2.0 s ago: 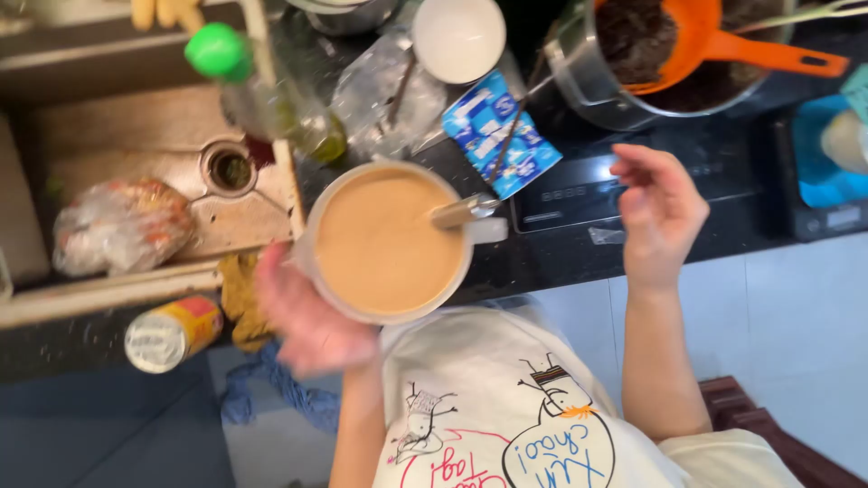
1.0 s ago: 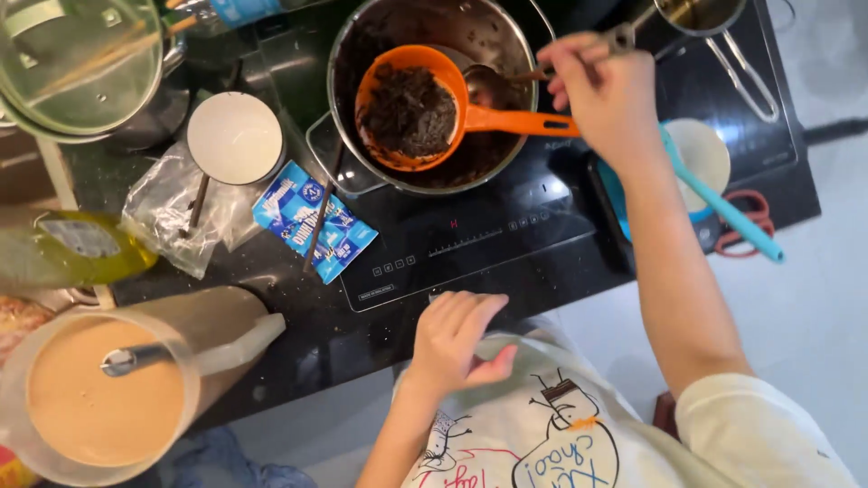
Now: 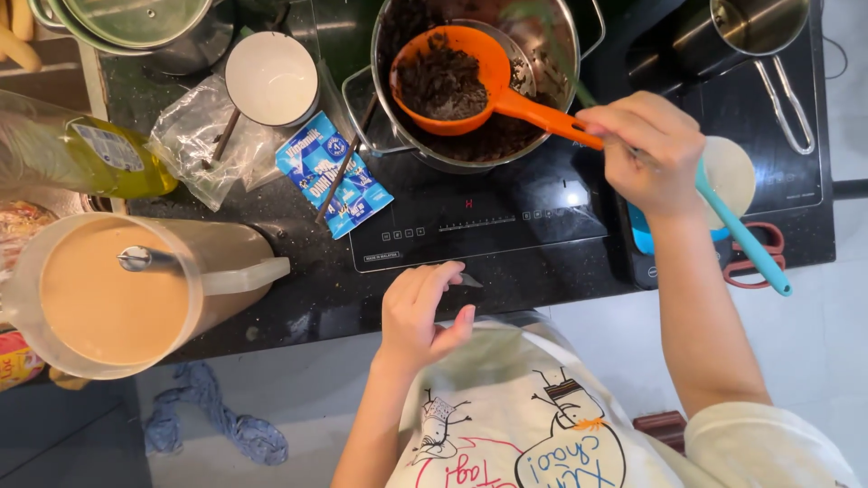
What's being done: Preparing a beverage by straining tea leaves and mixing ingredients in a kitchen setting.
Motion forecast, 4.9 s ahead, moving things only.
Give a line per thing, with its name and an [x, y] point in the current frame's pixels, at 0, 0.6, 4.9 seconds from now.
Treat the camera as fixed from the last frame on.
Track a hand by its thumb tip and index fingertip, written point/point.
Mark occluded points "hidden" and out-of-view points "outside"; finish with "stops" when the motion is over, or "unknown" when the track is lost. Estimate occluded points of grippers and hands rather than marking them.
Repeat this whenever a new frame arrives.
long steel ladle: [576, 84] [563, 105] hidden
left hand: [473, 306]/[458, 269] [467, 301]/[452, 268] [124, 400]/[140, 370]
right hand: [604, 127]/[586, 125] [600, 147]/[585, 141] unknown

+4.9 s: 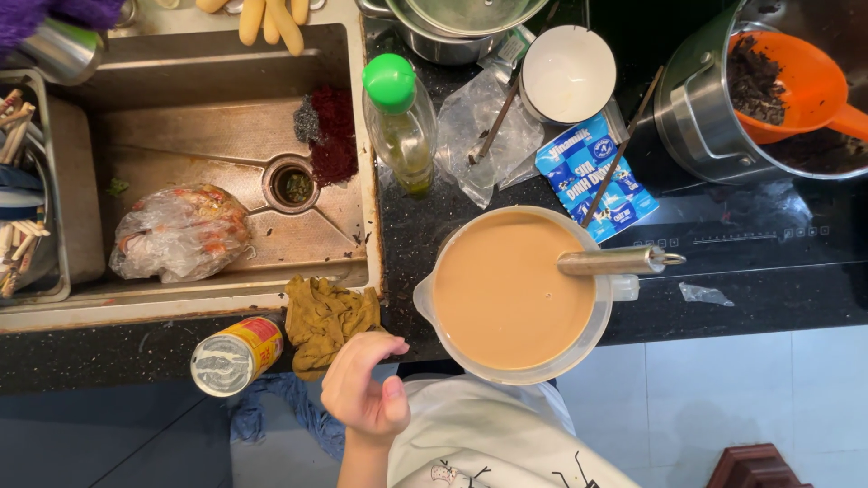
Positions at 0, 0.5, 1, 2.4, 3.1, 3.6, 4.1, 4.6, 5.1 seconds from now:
plastic pitcher of milk tea: [518, 294] [518, 294] [518, 294] [518, 294] [518, 294] [518, 294] [461, 266] [456, 259] [466, 264]
long steel ladle: hidden hidden [632, 301] [676, 304] outside outside stops
left hand: [398, 369]/[393, 341] [393, 370]/[390, 342] [380, 354]/[379, 327] outside/[448, 472] [755, 424]/[734, 389] [652, 447]/[614, 424] [480, 311]/[387, 267] [463, 304]/[384, 250] [470, 342]/[363, 301]

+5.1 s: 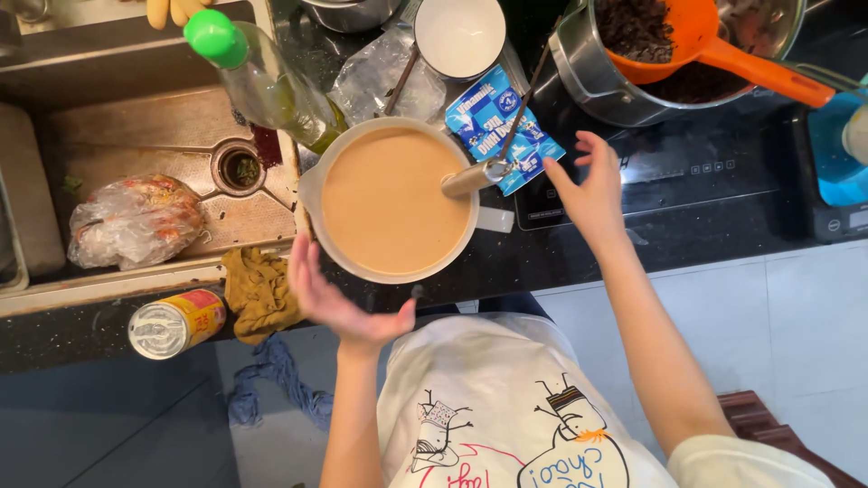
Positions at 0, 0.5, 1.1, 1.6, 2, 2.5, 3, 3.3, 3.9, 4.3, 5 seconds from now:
blue milk pouch: [502, 131] [521, 165] [546, 261] [545, 469] outside [524, 447] [508, 456] [504, 461] outside [454, 461] [344, 294]
translucent plastic carrier bag: hidden hidden hidden outside outside outside outside outside outside outside [340, 318]
thin dark stick: [523, 106] [523, 106] [523, 106] hidden hidden hidden hidden hidden hidden hidden [481, 21]
left hand: [419, 292]/[303, 253] [426, 323]/[350, 331] [517, 378]/[467, 384] [559, 478]/[543, 474] outside outside outside outside outside outside [331, 379]/[309, 359]
right hand: [544, 167]/[576, 131] [573, 165]/[571, 172] [589, 232]/[580, 238] [553, 400]/[536, 398] [534, 463]/[535, 460] [520, 416]/[515, 415] [508, 425]/[503, 425] [503, 429]/[496, 427] outside [474, 426]/[436, 419] outside

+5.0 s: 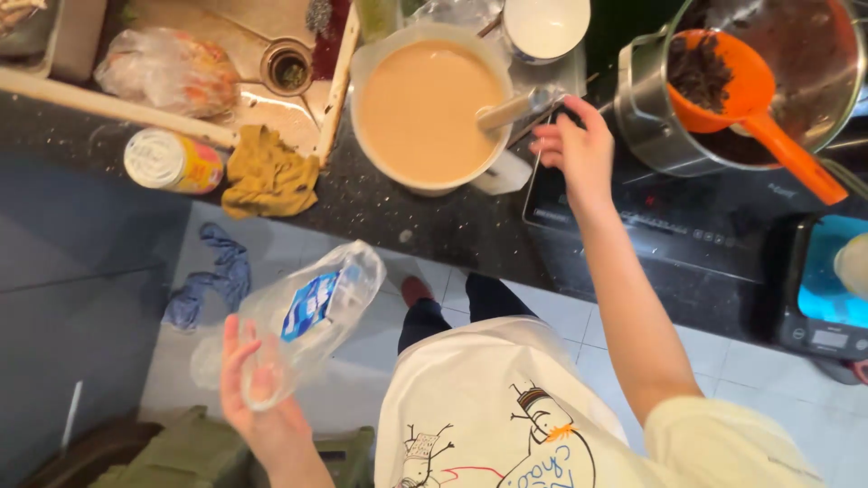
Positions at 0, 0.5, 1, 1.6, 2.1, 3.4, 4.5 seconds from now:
blue milk pouch: [311, 304] [316, 302] [326, 287] [332, 291] [330, 294] [326, 302] [325, 337]
translucent plastic carrier bag: [296, 325] [297, 313] [306, 300] [314, 304] [312, 306] [310, 316] [315, 356]
white bowl: [547, 22] [533, 37] [536, 159] [517, 161] [503, 169] stops
clear plastic wrappers: [468, 19] [468, 19] [468, 19] [468, 19] [468, 19] [539, 73] [550, 64]
left hand: [264, 372]/[255, 346] [257, 350]/[252, 327] [268, 325]/[264, 302] [270, 324]/[270, 302] [270, 324]/[268, 304] [267, 337]/[264, 318] [287, 394]/[275, 372]
right hand: [559, 120]/[563, 104] [546, 67]/[548, 50] [553, 190]/[553, 159] [542, 193]/[546, 159] [527, 116]/[535, 92] [561, 67]/[566, 53] [587, 16]/outside

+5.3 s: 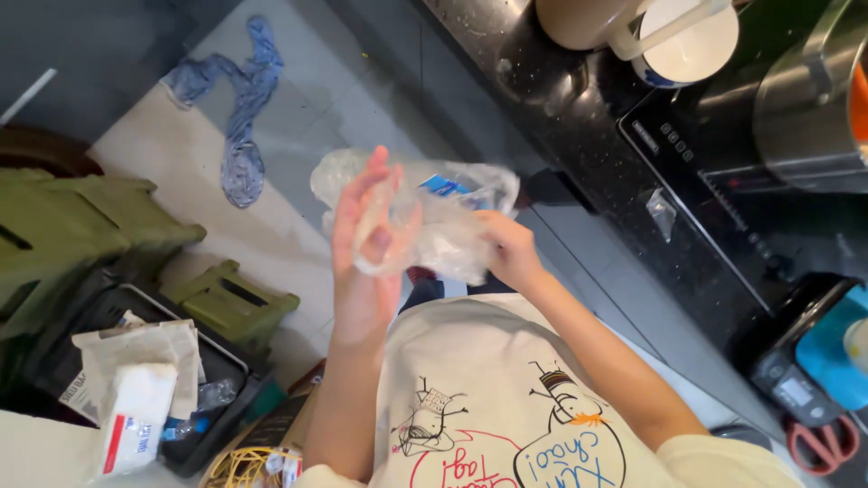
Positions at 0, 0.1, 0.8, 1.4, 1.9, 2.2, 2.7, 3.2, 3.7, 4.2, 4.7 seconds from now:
blue milk pouch: [445, 187] [430, 213] hidden hidden hidden hidden hidden hidden [384, 178] [427, 225] [327, 313]
translucent plastic carrier bag: [414, 206] [400, 229] [447, 258] [564, 339] [534, 306] [506, 302] [413, 262] [394, 243] [401, 201] [416, 240] [356, 319]
clear plastic wrappers: [448, 241] [424, 253] [518, 325] [611, 359] [590, 328] [552, 328] [484, 290] [422, 256] [411, 199] hidden hidden
small clear plastic scrap: [662, 213] [662, 213] [662, 213] [662, 213] [659, 231] [566, 282] hidden hidden hidden hidden hidden
left hand: [388, 230]/[382, 171] [410, 259]/[412, 205] [486, 311]/[495, 274] [508, 321]/[512, 286] [497, 320]/[497, 281] [465, 318]/[470, 277] [390, 279]/[410, 248] [374, 249]/[391, 243] [344, 231]/[340, 223] [414, 275]/[427, 246] [376, 353]/[365, 346]
right hand: [481, 243]/[476, 229] [445, 259]/[433, 247] [480, 316]/[497, 279] outside [637, 256]/[655, 233] [560, 291]/[552, 283] [471, 290]/[462, 279] [466, 254]/[492, 211] [460, 189]/[466, 152] [435, 276]/[422, 255] [446, 305]/[438, 296]

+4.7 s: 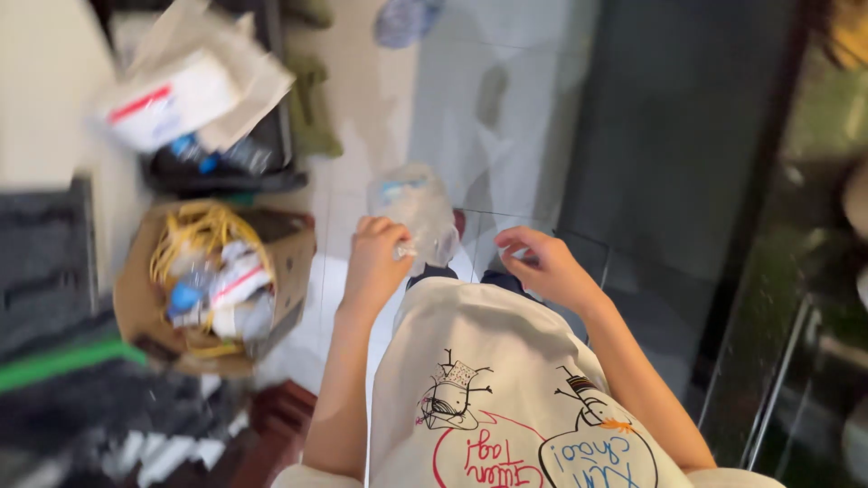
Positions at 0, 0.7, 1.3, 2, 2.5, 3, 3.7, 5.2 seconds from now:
orange strainer: outside outside outside outside outside outside [629, 135] [525, 164]
blue milk pouch: [393, 190] [435, 204] [478, 219] [545, 226] [559, 227] [568, 185] [587, 93] hidden
translucent plastic carrier bag: [414, 214] [418, 259] [527, 229] [588, 229] [598, 228] [641, 200] [604, 98] [554, 126]
clear plastic wrappers: hidden [414, 256] [523, 229] [587, 226] [595, 230] [633, 198] hidden hidden
left hand: [409, 256]/[406, 243] [379, 306]/[367, 264] [467, 212]/[487, 171] [537, 207]/[548, 176] [554, 206]/[564, 174] [626, 101]/[637, 130] [652, 106]/[670, 160] [483, 49]/[561, 75]
right hand: [503, 258]/[498, 247] [488, 246]/[480, 249] [637, 322]/[655, 298] outside outside outside [705, 240]/[728, 225] [590, 245]/[601, 245]

